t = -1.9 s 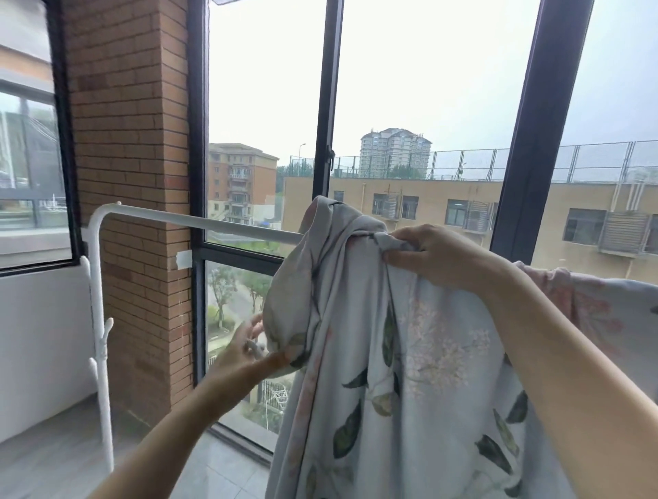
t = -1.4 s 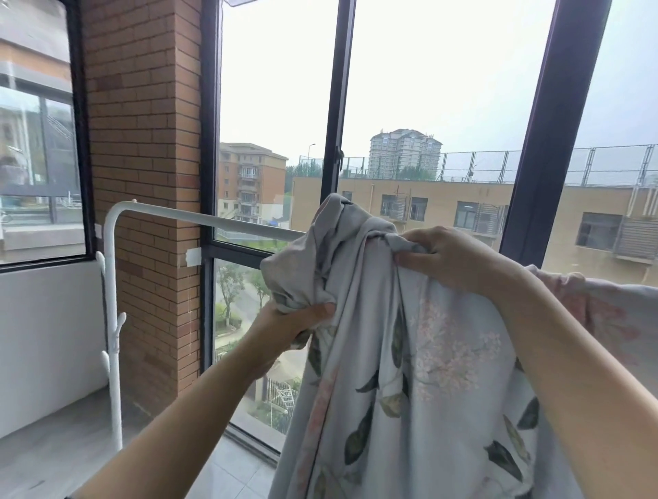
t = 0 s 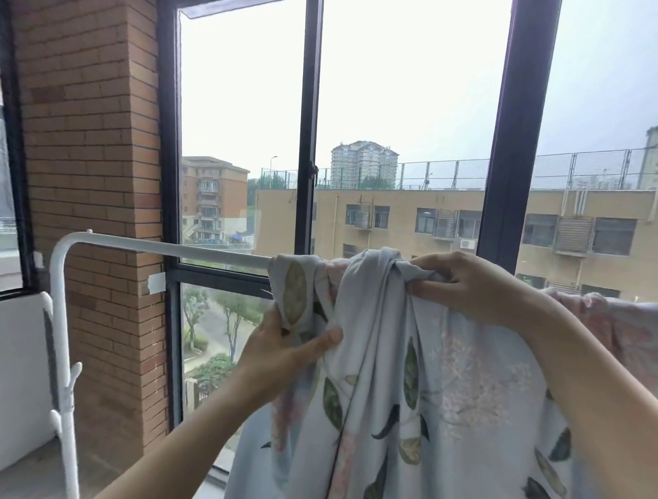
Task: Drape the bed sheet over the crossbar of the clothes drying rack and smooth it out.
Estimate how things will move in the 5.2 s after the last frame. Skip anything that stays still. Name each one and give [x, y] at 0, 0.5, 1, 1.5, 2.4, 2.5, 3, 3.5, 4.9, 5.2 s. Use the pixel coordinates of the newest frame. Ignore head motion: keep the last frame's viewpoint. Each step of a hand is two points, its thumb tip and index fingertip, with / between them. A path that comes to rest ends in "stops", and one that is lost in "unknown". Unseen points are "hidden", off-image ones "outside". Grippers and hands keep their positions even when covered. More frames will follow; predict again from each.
pale blue floral bed sheet: [452, 391] [455, 401] [439, 392] [422, 406] [385, 391] [383, 397] [403, 398] outside stops
left hand: [342, 334]/[311, 306] [311, 316]/[320, 316] [316, 233]/[279, 228] [266, 243]/[260, 255] [208, 252]/[222, 247] [211, 252]/[222, 247] [118, 257]/[136, 243] [12, 265]/[31, 256] [63, 259]/[71, 254] [101, 260]/[108, 256]
right hand: [405, 284]/[392, 272] [407, 285]/[399, 277] [452, 257]/[455, 269] [326, 255]/[331, 221] [265, 250]/[277, 251] [256, 248]/[273, 253] [194, 247]/[229, 241] [37, 262]/[60, 257] [68, 247]/[77, 247] [104, 255]/[111, 255]

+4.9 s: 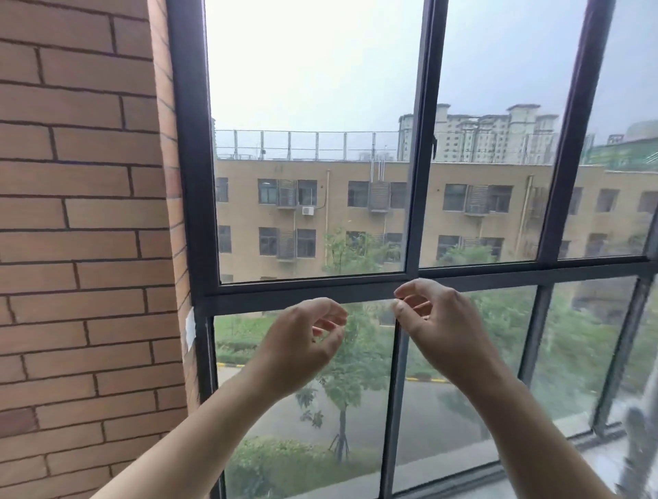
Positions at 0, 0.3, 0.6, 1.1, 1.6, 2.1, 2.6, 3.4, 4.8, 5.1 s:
pale blue floral bed sheet: [643, 453] [643, 453] [643, 453] [643, 453] [643, 453] [643, 453] [643, 453] [643, 453] outside outside
left hand: [343, 329]/[348, 314] [332, 309]/[341, 299] [371, 313]/[380, 307] [476, 319]/[487, 318] [512, 303]/[521, 301] [562, 301]/[566, 299] [648, 308]/[656, 308] outside outside outside
right hand: [393, 299]/[393, 294] [381, 296]/[383, 294] [419, 314]/[422, 314] [529, 321]/[529, 321] [559, 311]/[559, 310] [595, 300]/[592, 297] outside outside outside outside

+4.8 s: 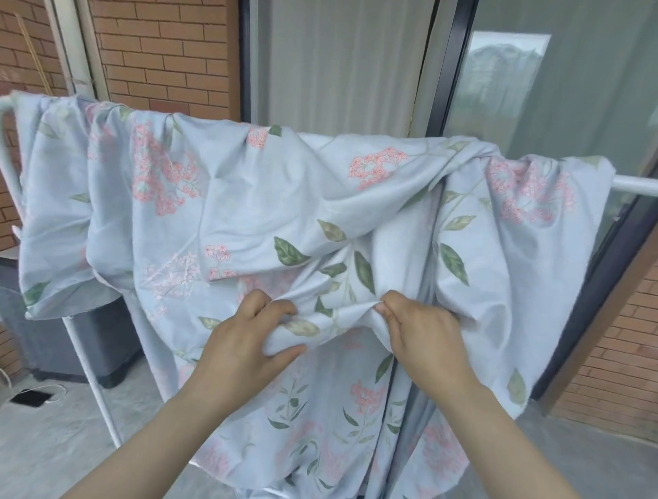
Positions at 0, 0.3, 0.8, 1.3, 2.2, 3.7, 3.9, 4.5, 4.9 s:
pale blue floral bed sheet: [324, 278] [323, 276] [328, 267] [328, 285] [309, 357] [314, 413] [313, 416] [310, 417] [314, 422]
left hand: [305, 349]/[297, 313] [299, 353]/[277, 370] [307, 387]/[285, 405] [308, 395]/[292, 408] [310, 407]/[299, 414] [303, 484]/[299, 478] [304, 489]/[301, 483] outside/[302, 495] outside
right hand: [384, 302]/[397, 321] [369, 336]/[383, 357] [359, 365]/[369, 388] [362, 393]/[367, 410] [353, 404]/[363, 400] [352, 486]/[359, 494] [352, 487]/[358, 498] outside outside

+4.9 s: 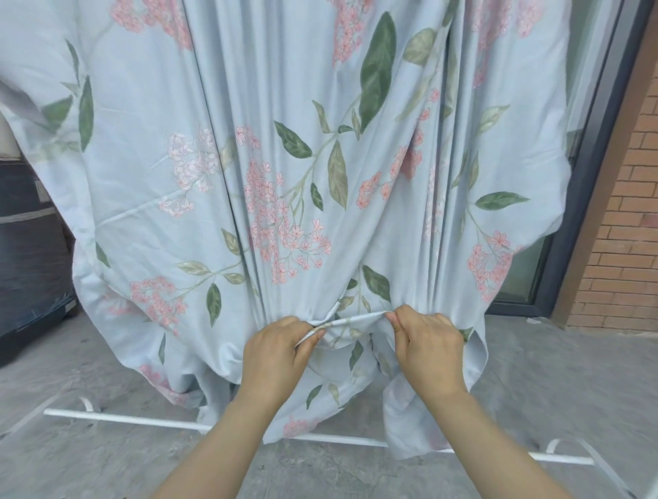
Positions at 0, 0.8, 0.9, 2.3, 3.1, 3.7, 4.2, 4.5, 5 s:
pale blue floral bed sheet: [308, 190] [307, 207] [309, 212] [334, 216] outside stops
left hand: [319, 327]/[311, 344] [321, 379]/[309, 395] [319, 383]/[307, 400] [344, 362]/[344, 332] [356, 321]/[349, 312] [421, 44]/[385, 94] outside outside outside
right hand: [401, 302]/[408, 330] [393, 355]/[401, 382] [391, 360]/[400, 386] [380, 344]/[391, 309] [379, 320]/[383, 305] [527, 64]/[488, 77] outside outside outside

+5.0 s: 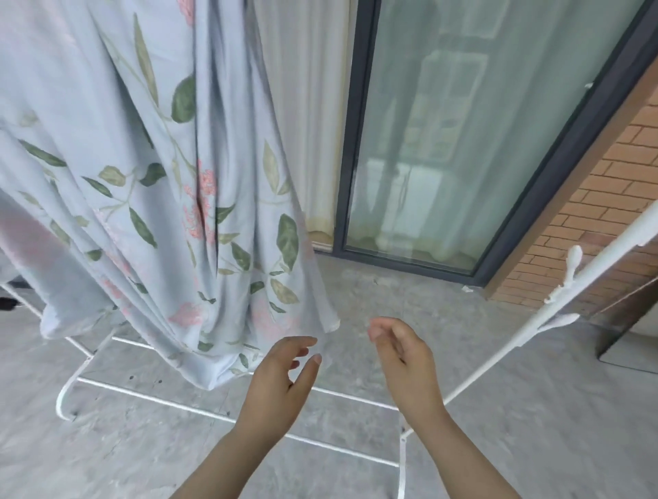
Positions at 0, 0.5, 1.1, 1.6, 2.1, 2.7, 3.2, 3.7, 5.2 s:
pale blue floral bed sheet: [159, 185] [159, 185] [159, 185] [143, 181] [141, 185] [150, 208] [195, 205] [203, 201] [201, 233]
left hand: [315, 356]/[318, 339] [294, 293]/[289, 280] [274, 203]/[261, 202] [291, 174]/[252, 171] [183, 202]/[204, 216] [134, 202]/[129, 222] [172, 194]/[169, 203] [164, 181]/[190, 207] [285, 428]/[281, 418]
right hand: [372, 330]/[365, 324] [341, 271]/[332, 267] [353, 212]/[342, 208] [350, 200]/[341, 192] [323, 203]/[313, 197] [305, 156]/[298, 178] [343, 156]/[346, 159] [360, 142]/[385, 157] [379, 320]/[377, 316]

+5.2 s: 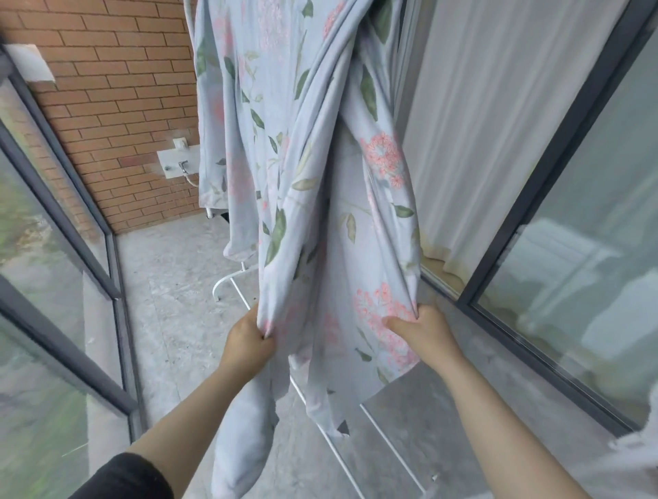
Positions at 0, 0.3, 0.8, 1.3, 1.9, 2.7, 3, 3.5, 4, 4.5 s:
pale blue floral bed sheet: [308, 196] [299, 205] [293, 235] [301, 252] [321, 313] [327, 309] [336, 319] [336, 315] stops
left hand: [268, 336]/[269, 327] [246, 352]/[247, 372] [282, 410]/[278, 429] [304, 389]/[304, 409] [293, 381]/[289, 398] [296, 384]/[297, 385] [304, 394]/[304, 397] [307, 414]/[308, 421] [298, 415]/[297, 422] [299, 417]/[297, 423]
right hand: [384, 321]/[387, 320] [375, 328]/[378, 336] [393, 342]/[403, 361] [371, 335]/[373, 329] [341, 361]/[349, 346] [343, 361]/[343, 367] [343, 365]/[346, 362] [337, 395]/[336, 398] [331, 403]/[343, 380] [331, 410]/[329, 411]

